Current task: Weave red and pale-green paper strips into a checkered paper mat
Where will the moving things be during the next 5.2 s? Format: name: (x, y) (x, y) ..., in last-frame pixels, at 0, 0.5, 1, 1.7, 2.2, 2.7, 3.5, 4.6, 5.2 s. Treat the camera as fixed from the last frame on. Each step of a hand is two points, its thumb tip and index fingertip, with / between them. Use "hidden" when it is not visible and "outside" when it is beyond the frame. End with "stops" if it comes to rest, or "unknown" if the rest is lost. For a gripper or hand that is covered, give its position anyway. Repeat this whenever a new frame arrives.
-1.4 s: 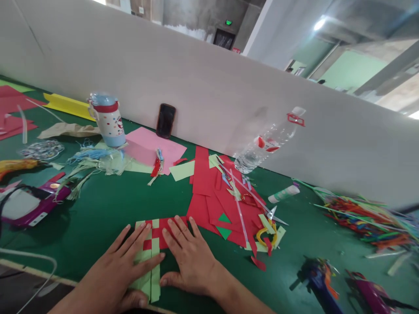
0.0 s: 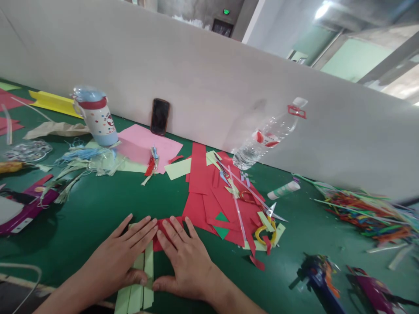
left hand: (147, 280)/(159, 229) (141, 287)/(158, 241) (143, 285)/(159, 235) (141, 292)/(157, 244) (135, 312)/(153, 258) (140, 301)/(156, 246) (152, 276)/(160, 233) (153, 271)/(161, 232) (124, 307)/(135, 260)
right hand: (152, 288)/(157, 231) (153, 270)/(158, 225) (153, 271)/(159, 224) unknown

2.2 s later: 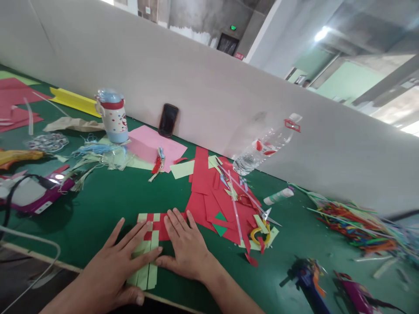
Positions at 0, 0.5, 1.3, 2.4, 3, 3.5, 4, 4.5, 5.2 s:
left hand: (141, 293)/(159, 247) (146, 283)/(163, 236) (156, 264)/(165, 225) (158, 259)/(166, 224) (131, 288)/(144, 246) (118, 278)/(144, 246) (117, 270)/(138, 238) (124, 251)/(135, 222) (139, 244)/(146, 220)
right hand: (158, 258)/(165, 217) (158, 259)/(164, 218) (170, 253)/(180, 217) (154, 252)/(164, 221) (158, 248)/(164, 220) (177, 237)/(180, 213) (194, 240)/(193, 220) (170, 235)/(170, 213) (161, 230)/(168, 208)

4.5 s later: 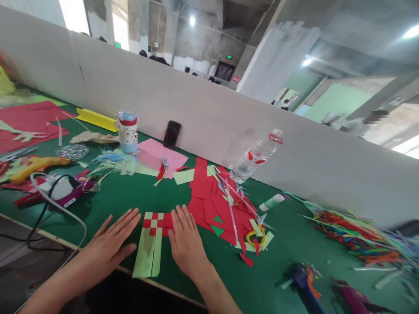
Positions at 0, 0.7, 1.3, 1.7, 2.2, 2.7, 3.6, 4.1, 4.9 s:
left hand: (132, 244)/(143, 218) (144, 240)/(151, 219) (138, 261)/(154, 245) (131, 274)/(144, 247) (133, 265)/(145, 246) (137, 272)/(147, 252) (143, 279)/(152, 253) (145, 263)/(155, 261) (137, 259)/(154, 260)
right hand: (172, 230)/(172, 211) (164, 227)/(170, 209) (166, 248)/(159, 238) (165, 252)/(159, 245) (166, 252)/(159, 245) (174, 251)/(165, 242) (165, 254)/(158, 246) stops

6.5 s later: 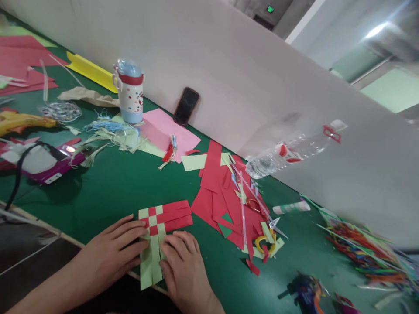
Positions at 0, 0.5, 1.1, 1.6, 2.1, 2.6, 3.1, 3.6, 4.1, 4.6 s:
left hand: (138, 249)/(150, 246) (132, 248)/(146, 246) (139, 259)/(148, 262) (139, 224)/(138, 221) (135, 244)/(141, 237) (132, 253)/(141, 244) (125, 251)/(136, 241) (136, 269)/(149, 256) (121, 257)/(138, 251) (126, 267)/(144, 244)
right hand: (164, 257)/(159, 245) (161, 255)/(156, 241) (162, 255)/(156, 243) (161, 256)/(156, 244) (161, 256)/(156, 243) (162, 255)/(157, 242) (162, 256)/(156, 243) (162, 256)/(157, 242) (139, 295)/(144, 258) (142, 302)/(152, 255)

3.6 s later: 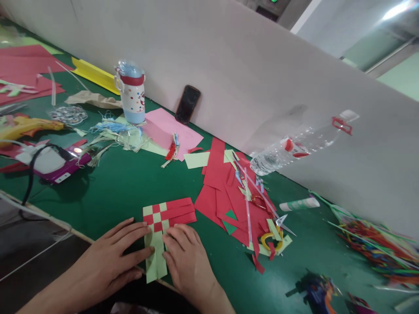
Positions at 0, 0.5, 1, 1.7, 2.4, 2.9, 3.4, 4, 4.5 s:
red and pale-green woven paper mat: (161, 231) (160, 232) (160, 232) (161, 244) (163, 253) (168, 227) (167, 226) (166, 231) (165, 249)
left hand: (141, 264)/(154, 251) (127, 252)/(143, 247) (132, 262)/(149, 240) (133, 259)/(155, 251) (141, 251)/(159, 250) (156, 231)/(144, 241) (154, 232)/(143, 243) (150, 236)/(146, 247) (146, 273)/(162, 243)
right hand: (166, 252)/(161, 238) (145, 288)/(149, 253) (148, 295)/(156, 250) (168, 290)/(161, 272) (176, 284)/(172, 266) (170, 257)/(181, 217) (176, 231)/(177, 206) (176, 237)/(176, 214) (180, 262)/(171, 239)

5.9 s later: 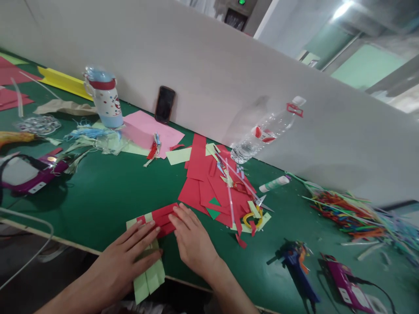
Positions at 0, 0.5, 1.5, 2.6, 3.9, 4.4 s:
red and pale-green woven paper mat: (151, 243) (147, 235) (149, 212) (138, 225) stops
left hand: (144, 271)/(162, 252) (139, 231)/(154, 223) (147, 215)/(152, 206) (136, 264)/(147, 225) (130, 228)/(140, 219) (129, 227)/(142, 219)
right hand: (179, 231)/(168, 217) (160, 242)/(154, 215) (164, 216)/(157, 221) (153, 249)/(148, 241) (161, 229)/(157, 228) (153, 234)/(156, 230)

